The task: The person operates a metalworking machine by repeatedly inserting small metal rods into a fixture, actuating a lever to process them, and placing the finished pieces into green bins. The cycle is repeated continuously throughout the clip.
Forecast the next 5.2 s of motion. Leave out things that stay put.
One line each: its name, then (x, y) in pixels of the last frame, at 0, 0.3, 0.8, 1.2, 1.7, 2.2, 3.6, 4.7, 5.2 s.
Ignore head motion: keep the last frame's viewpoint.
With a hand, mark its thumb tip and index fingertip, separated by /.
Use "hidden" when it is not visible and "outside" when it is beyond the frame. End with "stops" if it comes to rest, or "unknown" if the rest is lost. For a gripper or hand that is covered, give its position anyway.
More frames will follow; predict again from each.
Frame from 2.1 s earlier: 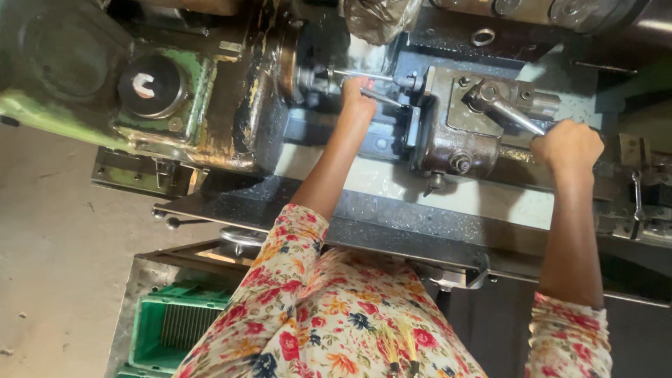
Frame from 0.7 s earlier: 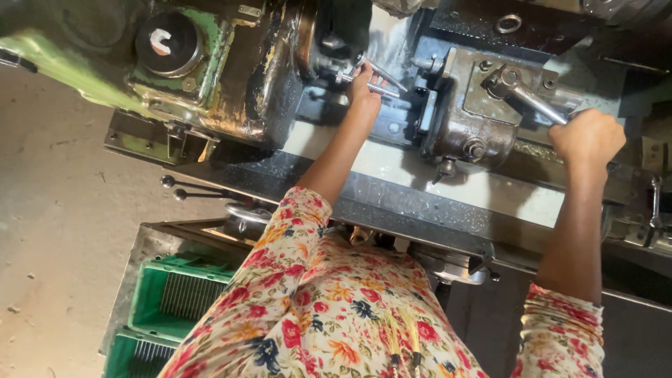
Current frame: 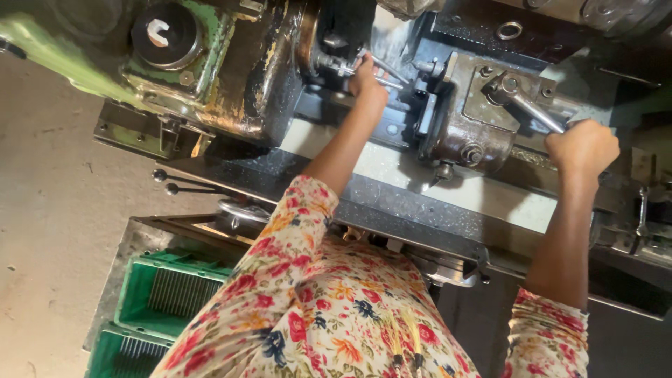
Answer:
steel lever with black ball knob: (536, 111) (537, 112) (537, 114) (521, 123) (536, 124) stops
steel rod: (378, 81) (370, 77) (372, 73) (371, 72) (364, 85) (264, 134) (253, 245) hidden hidden
steel rod: (386, 68) (377, 65) (382, 57) (383, 57) (380, 56) (380, 56) hidden hidden hidden
small metal clamp collar: (343, 68) (336, 66) (339, 68) (336, 70) (335, 69) (269, 124) (256, 243) (363, 271) (370, 278)
small metal clamp collar: (362, 54) (354, 50) (351, 51) (351, 50) (348, 49) hidden hidden hidden hidden
left hand: (366, 42)/(365, 43) (357, 35)/(354, 34) (356, 36)/(357, 35) (359, 35)/(357, 36) (339, 42)/(360, 45) (284, 140)/(265, 118) (258, 241)/(257, 243) (216, 305)/(197, 290) unknown
right hand: (558, 137)/(568, 135) (560, 138)/(570, 134) (560, 141)/(575, 141) (537, 156)/(550, 157) (632, 260)/(634, 279) (421, 220)/(426, 219) (255, 255)/(254, 264) (371, 271)/(376, 269) (381, 278)/(382, 274)

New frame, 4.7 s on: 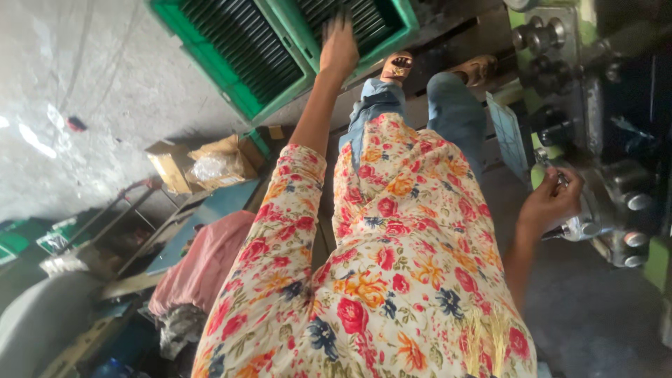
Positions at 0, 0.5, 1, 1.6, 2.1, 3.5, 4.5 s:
steel rod: hidden hidden hidden (567, 68) hidden (499, 86) (546, 98)
small metal clamp collar: (543, 160) (539, 170) (513, 163) (591, 84) hidden (512, 86) (590, 92)
small dark hand key: hidden hidden hidden hidden hidden (529, 110) (591, 127)
right hand: (551, 168)/(558, 171) (550, 182)/(556, 179) (522, 170)/(526, 170) (588, 98)/(588, 100) (540, 118)/(526, 127) (522, 117)/(534, 116) (584, 131)/(581, 140)

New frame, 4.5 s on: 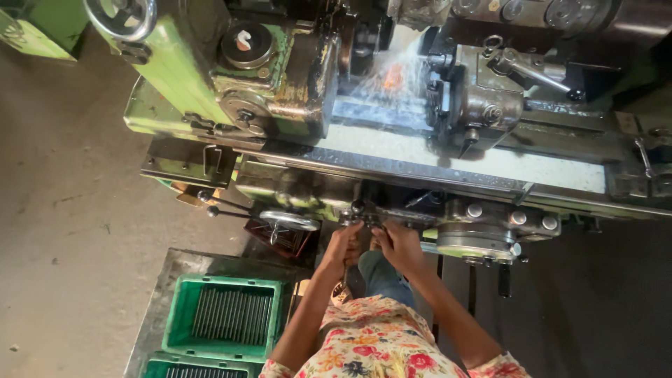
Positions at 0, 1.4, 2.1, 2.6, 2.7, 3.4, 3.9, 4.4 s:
steel lever with black ball knob: (541, 78) (541, 78) (534, 70) (534, 82) (534, 81) (533, 85) (532, 90) (535, 83)
steel rod: hidden hidden hidden (405, 57) (405, 57) (405, 57) (411, 84) (406, 74)
steel rod: (348, 239) (389, 153) (385, 132) (396, 102) (402, 100) (409, 76) (411, 95) (407, 74)
small metal clamp collar: (355, 220) (390, 137) (380, 99) (382, 74) (383, 73) (386, 73) (387, 73) (389, 63)
small metal clamp collar: hidden hidden hidden (378, 52) (378, 52) (378, 52) (386, 64) (380, 73)
small dark hand key: (375, 226) (425, 146) hidden hidden hidden hidden hidden hidden
left hand: (359, 223)/(349, 238) (401, 139)/(391, 162) (388, 99)/(392, 111) (392, 66)/(392, 72) (394, 63)/(395, 66) (395, 48)/(393, 53) (396, 58)/(396, 56) (390, 58)/(386, 58)
right hand: (374, 230)/(383, 232) (420, 141)/(433, 153) (545, 94)/(555, 104) (557, 107)/(569, 102) (558, 108)/(569, 102) (554, 107)/(568, 104) (550, 114)/(564, 114) (558, 104)/(570, 102)

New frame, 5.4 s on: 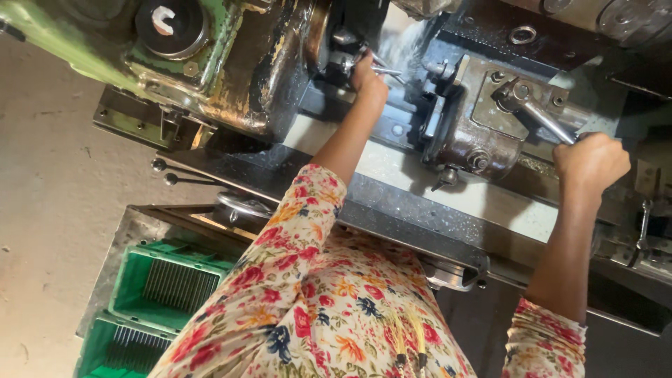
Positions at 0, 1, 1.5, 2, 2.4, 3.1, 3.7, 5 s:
steel lever with black ball knob: (546, 121) (532, 134) (544, 129) stops
steel rod: (378, 69) (377, 79) (376, 83) (363, 96) (180, 187) (250, 246) (232, 277) hidden
steel rod: (384, 66) (388, 58) (390, 53) (390, 53) hidden hidden hidden hidden
small metal clamp collar: (348, 65) (343, 68) (341, 70) (323, 72) (178, 181) (246, 249) (228, 281) (340, 286)
small dark hand key: hidden hidden hidden hidden hidden (290, 236) (268, 251) (381, 277)
right hand: (566, 146)/(581, 147) (542, 171)/(558, 174) (579, 171)/(634, 178) (446, 247)/(456, 245) (391, 217)/(395, 215) (293, 230)/(288, 237) (269, 249)/(269, 261) (370, 275)/(376, 274)

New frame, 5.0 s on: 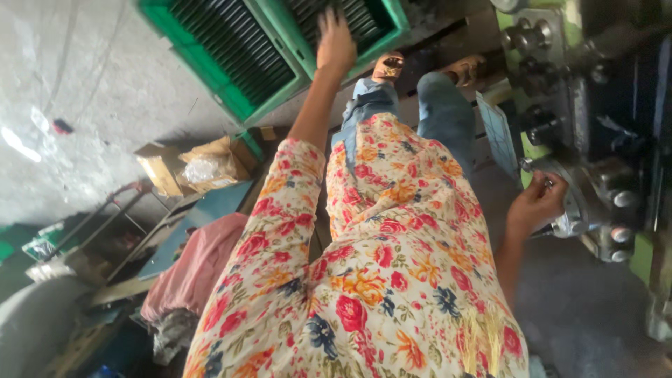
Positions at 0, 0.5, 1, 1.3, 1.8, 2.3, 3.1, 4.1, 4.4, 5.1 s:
steel rod: hidden hidden hidden hidden (467, 122) (522, 81) (498, 116) (591, 169) (596, 171) outside
small metal clamp collar: (528, 166) (532, 164) (510, 168) (513, 107) (526, 103) (537, 98) (557, 89) outside outside outside
small dark hand key: (548, 183) hidden hidden hidden (535, 130) (546, 129) (566, 128) (657, 188) (661, 193) outside
right hand: (538, 171)/(543, 175) (547, 171)/(549, 174) (521, 170)/(523, 174) (527, 118)/(529, 122) (530, 126)/(537, 125) (461, 134)/(442, 139) (549, 138)/(575, 130) (649, 195)/(659, 200) (640, 198)/outside outside

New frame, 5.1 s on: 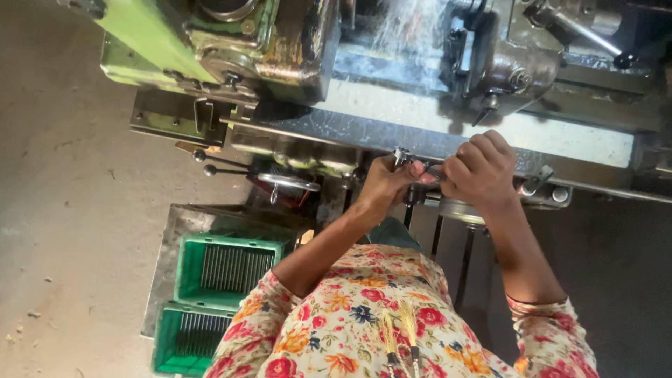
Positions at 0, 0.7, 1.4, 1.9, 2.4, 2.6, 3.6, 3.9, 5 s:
steel rod: hidden hidden (417, 0) (417, 0) (417, 0) (417, 0) (419, 32) (413, 24) (412, 17)
steel rod: (397, 166) (408, 114) (395, 80) (406, 67) (422, 42) (429, 26) (422, 26) (415, 17) (414, 8)
small metal clamp collar: hidden hidden hidden outside outside outside (388, 34) (382, 26) (379, 26)
small metal clamp collar: (400, 156) (413, 103) (379, 49) (382, 36) (394, 21) (399, 13) (400, 13) (393, 5) (385, 4)
small dark hand key: (430, 166) (440, 121) hidden hidden hidden hidden hidden hidden hidden
left hand: (420, 161)/(415, 177) (426, 105)/(411, 130) (376, 43)/(393, 50) (389, 27)/(393, 35) (421, 4)/(413, 6) (427, 2)/outside (403, 1)/outside outside outside
right hand: (440, 156)/(462, 170) (433, 124)/(463, 120) (597, 37)/(623, 41) (596, 66)/(614, 62) (597, 66)/(610, 66) (596, 66)/(611, 66) (604, 69)/(610, 65) (603, 65)/(611, 60) (609, 66)/(614, 62)

